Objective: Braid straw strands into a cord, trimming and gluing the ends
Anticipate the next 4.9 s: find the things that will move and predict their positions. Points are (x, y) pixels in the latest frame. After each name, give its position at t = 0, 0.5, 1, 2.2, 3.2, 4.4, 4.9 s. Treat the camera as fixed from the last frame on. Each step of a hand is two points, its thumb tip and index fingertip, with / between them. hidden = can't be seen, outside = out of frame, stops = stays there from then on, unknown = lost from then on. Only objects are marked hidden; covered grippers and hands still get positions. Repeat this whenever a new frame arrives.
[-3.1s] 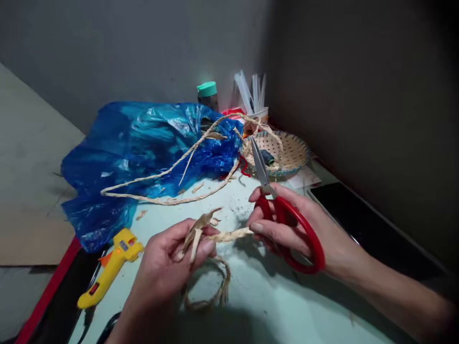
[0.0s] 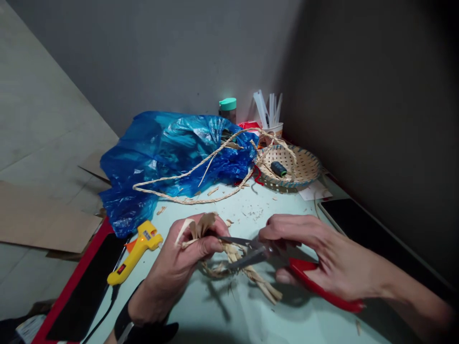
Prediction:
red-handled scissors: (288, 262) (282, 262) (279, 269) hidden (293, 206) (287, 223) (295, 248)
short braided straw cord with loose ends: (226, 250) (229, 258) (234, 274) (236, 243) (255, 255) (224, 237) (199, 235)
left hand: (229, 237)/(225, 242) (236, 239)/(236, 246) (246, 250)/(240, 251) (244, 235)/(240, 233) (259, 243)/(258, 241) (245, 234)/(237, 234) (224, 229)/(222, 234)
right hand: (270, 273)/(267, 255) (273, 269)/(265, 264) (267, 281)/(255, 259) unknown

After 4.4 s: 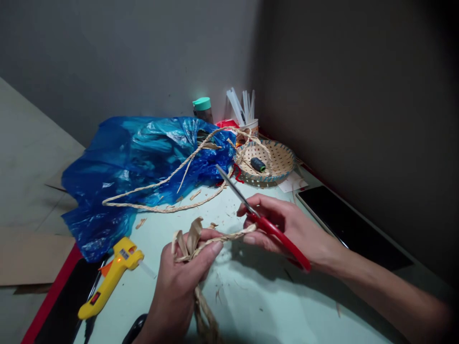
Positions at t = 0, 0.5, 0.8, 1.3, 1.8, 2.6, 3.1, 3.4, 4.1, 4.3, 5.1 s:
red-handled scissors: (262, 222) (273, 246) (272, 239) (272, 231) (272, 223) (278, 197) (291, 184) (304, 176) (328, 170) (311, 175) (255, 244)
short braided straw cord with loose ends: (201, 247) (172, 249) (177, 252) (176, 252) (178, 248) (201, 252) (216, 265) (220, 249) (221, 251) (227, 255) (190, 243)
left hand: (222, 239)/(216, 239) (200, 238)/(199, 243) (205, 243)/(204, 248) (208, 240)/(209, 244) (207, 236)/(204, 241) (216, 238)/(218, 230) (223, 247)/(223, 244) (228, 256)/(221, 231) (218, 254)/(224, 256) (221, 259)/(233, 253) (189, 244)/(190, 235)
right hand: (241, 242)/(243, 219) (266, 249)/(257, 240) unknown

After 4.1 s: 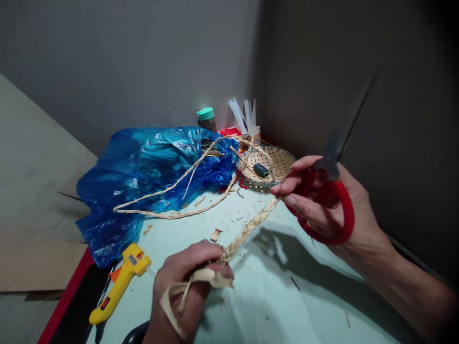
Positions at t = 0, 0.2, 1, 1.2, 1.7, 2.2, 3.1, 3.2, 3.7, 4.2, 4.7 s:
red-handled scissors: (326, 177) (311, 182) (259, 249) (258, 250) (254, 249) (255, 249) (283, 197) (282, 197) (299, 182) (298, 180) (306, 175)
short braided straw cord with loose ends: (226, 256) (232, 260) (197, 248) (198, 253) (195, 254) (198, 250) (218, 239) (217, 239) (231, 246) (235, 256) (228, 249)
left hand: (224, 259)/(230, 261) (226, 264)/(237, 257) (196, 249)/(196, 240) (198, 250)/(199, 244) (202, 247)/(203, 242) (205, 245)/(203, 241) (215, 252)/(223, 234) (211, 248)/(220, 235) (232, 250)/(232, 245) (233, 253)/(234, 256) (231, 245)/(233, 239)
right hand: (280, 196)/(293, 169) (276, 196)/(284, 172) (251, 253)/(244, 233) (254, 253)/(243, 238) (259, 253)/(242, 234) (262, 250)/(245, 240) (260, 212)/(263, 195) (259, 214)/(262, 196) (272, 191)/(279, 174) (273, 189)/(280, 173) (282, 179)/(285, 168)

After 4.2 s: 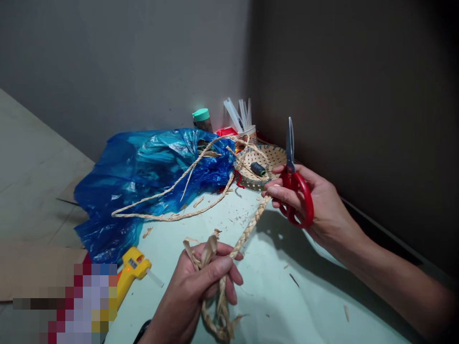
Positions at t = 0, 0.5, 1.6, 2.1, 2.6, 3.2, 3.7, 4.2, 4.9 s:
red-handled scissors: (293, 179) (300, 173) hidden (261, 210) (266, 201) (258, 232) (253, 240) (254, 238) (266, 201)
short braided straw cord with loose ends: (232, 256) (225, 250) (231, 253) (235, 240) (231, 246) (217, 242) (208, 242) (209, 241) (237, 250)
left hand: (231, 253)/(233, 255) (229, 245)/(230, 238) (240, 277)/(248, 260) (230, 264)/(243, 249) unknown
right hand: (268, 188)/(275, 172) (276, 178)/(279, 166) unknown

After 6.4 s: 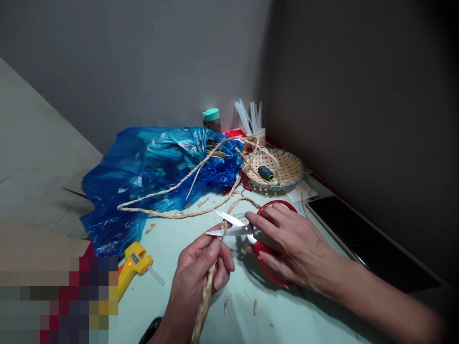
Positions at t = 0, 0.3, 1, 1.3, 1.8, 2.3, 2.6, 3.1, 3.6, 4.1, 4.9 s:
red-handled scissors: (257, 237) (257, 236) (269, 225) (268, 213) (271, 217) (275, 221) (266, 224) (253, 238) (250, 249) (252, 244) (263, 229)
short braided straw cord with loose ends: (217, 248) (217, 248) (227, 245) (237, 248) (247, 252) (242, 252) (228, 238) (203, 230) (205, 231) (209, 228) (213, 230)
left hand: (225, 236)/(231, 232) (227, 237)/(234, 236) (232, 239)/(236, 238) (238, 248)/(239, 251) (246, 252)/(247, 253) (237, 248)/(243, 252) (224, 236)/(227, 240) (204, 229)/(202, 229) (206, 232)/(203, 231) (212, 231)/(209, 231) (212, 229)/(212, 223)
right hand: (258, 244)/(248, 225) (259, 244)/(246, 224) (253, 229)/(253, 221) (252, 228)/(254, 212) (256, 234)/(255, 217) (253, 238)/(255, 217) (250, 233)/(251, 217) (255, 244)/(244, 235) (256, 255)/(243, 241) (258, 249)/(245, 231) (267, 234)/(254, 223)

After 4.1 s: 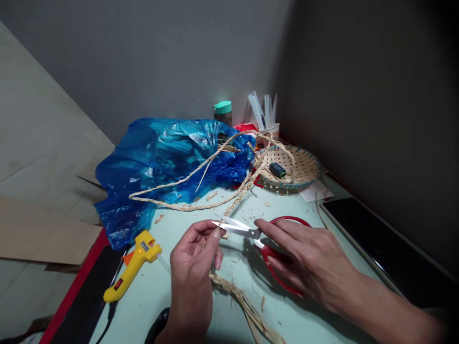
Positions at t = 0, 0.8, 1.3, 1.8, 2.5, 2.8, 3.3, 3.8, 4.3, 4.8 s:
red-handled scissors: (264, 241) (275, 227) (269, 235) (267, 238) (269, 238) (271, 237) (294, 210) (299, 207) (310, 199) (308, 197)
short braided straw cord with loose ends: (220, 222) (223, 224) (229, 231) (228, 229) (230, 225) (234, 225) (251, 236) (263, 243) (261, 239) (260, 238)
left hand: (223, 225)/(220, 225) (222, 223)/(222, 218) (232, 228)/(234, 227) (229, 231)/(234, 226) (231, 232)/(233, 229) (235, 233)/(234, 224) (250, 241)/(249, 237) (258, 246)/(258, 247) (259, 245)/(258, 247) (255, 244)/(255, 250)
right hand: (269, 246)/(256, 228) (280, 232)/(266, 220) (273, 241)/(261, 227) (275, 243)/(259, 225) (275, 242)/(261, 231) (276, 239)/(264, 236) (269, 224)/(271, 207) (273, 225)/(279, 206) (279, 213)/(288, 197) (282, 203)/(291, 191)

